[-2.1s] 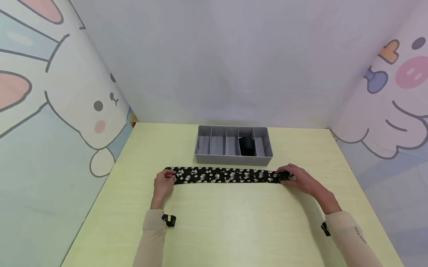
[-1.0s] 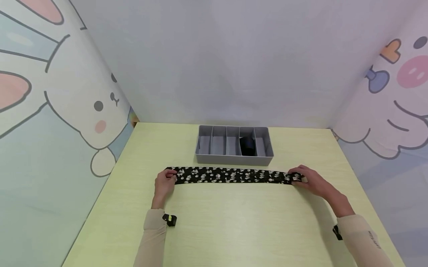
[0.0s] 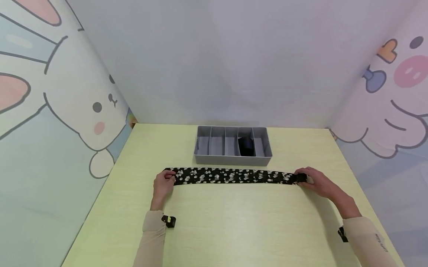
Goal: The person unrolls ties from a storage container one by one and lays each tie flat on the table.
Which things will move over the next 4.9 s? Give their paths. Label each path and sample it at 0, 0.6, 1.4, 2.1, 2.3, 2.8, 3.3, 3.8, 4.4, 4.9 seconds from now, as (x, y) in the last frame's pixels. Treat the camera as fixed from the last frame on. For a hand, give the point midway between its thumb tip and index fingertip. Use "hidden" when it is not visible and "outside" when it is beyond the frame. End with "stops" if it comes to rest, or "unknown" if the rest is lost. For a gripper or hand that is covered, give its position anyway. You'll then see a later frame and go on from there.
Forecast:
right hand: (300, 181) (307, 183) (311, 184) (316, 184) (318, 184) (321, 184) (325, 184) (328, 185) (332, 186) (335, 185)

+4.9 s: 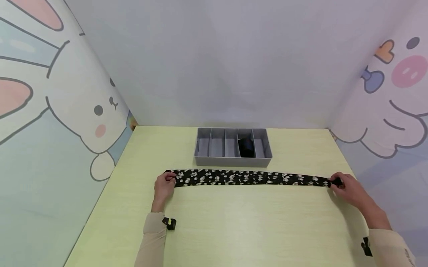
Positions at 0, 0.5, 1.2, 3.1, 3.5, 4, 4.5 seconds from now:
right hand: (335, 186) (344, 184) (351, 184) (333, 161) (326, 154) (316, 149) (306, 146)

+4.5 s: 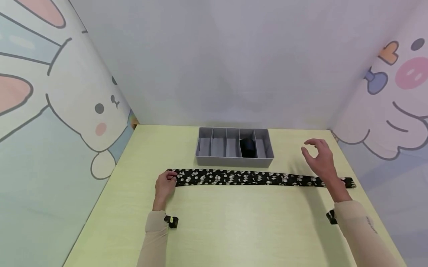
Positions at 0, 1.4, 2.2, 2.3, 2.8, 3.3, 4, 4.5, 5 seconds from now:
right hand: (307, 147) (276, 144) (267, 143) (266, 143) (259, 141) (251, 140) (245, 146) stops

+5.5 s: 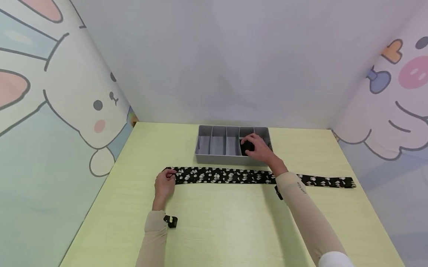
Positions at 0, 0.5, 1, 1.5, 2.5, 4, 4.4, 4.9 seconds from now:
plain dark tie: (248, 146) (248, 147) (248, 146) (248, 144) (248, 142) (238, 152) (234, 155) (228, 159)
right hand: (245, 148) (245, 148) (245, 146) (246, 144) (247, 147) (239, 157) (235, 160) (229, 164)

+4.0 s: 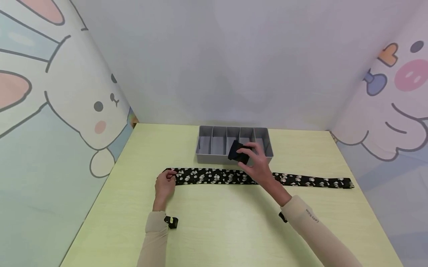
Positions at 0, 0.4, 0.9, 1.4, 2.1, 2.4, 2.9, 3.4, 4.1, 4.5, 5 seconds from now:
plain dark tie: (239, 152) (235, 155) (229, 159) (221, 164) (211, 168) (206, 171) (198, 175) (189, 182) (182, 188) (178, 191) (174, 194)
left hand: (173, 177) (173, 177) (173, 177) (173, 177) (173, 176) (171, 173) (168, 173) (165, 176) (165, 181) (164, 185) (162, 189)
right hand: (239, 158) (235, 161) (230, 165) (222, 169) (211, 173) (206, 176) (198, 180) (187, 187) (179, 193) (175, 195) (170, 196)

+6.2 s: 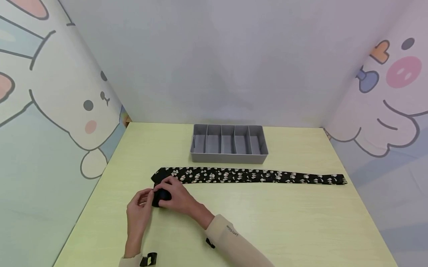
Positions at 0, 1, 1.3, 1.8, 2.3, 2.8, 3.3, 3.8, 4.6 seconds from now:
left hand: (149, 193) (141, 192) (137, 194) (139, 194) (147, 198) stops
right hand: (155, 198) (156, 196) (157, 197) (159, 196) (160, 195) (161, 195) (164, 195) (168, 195) (175, 195)

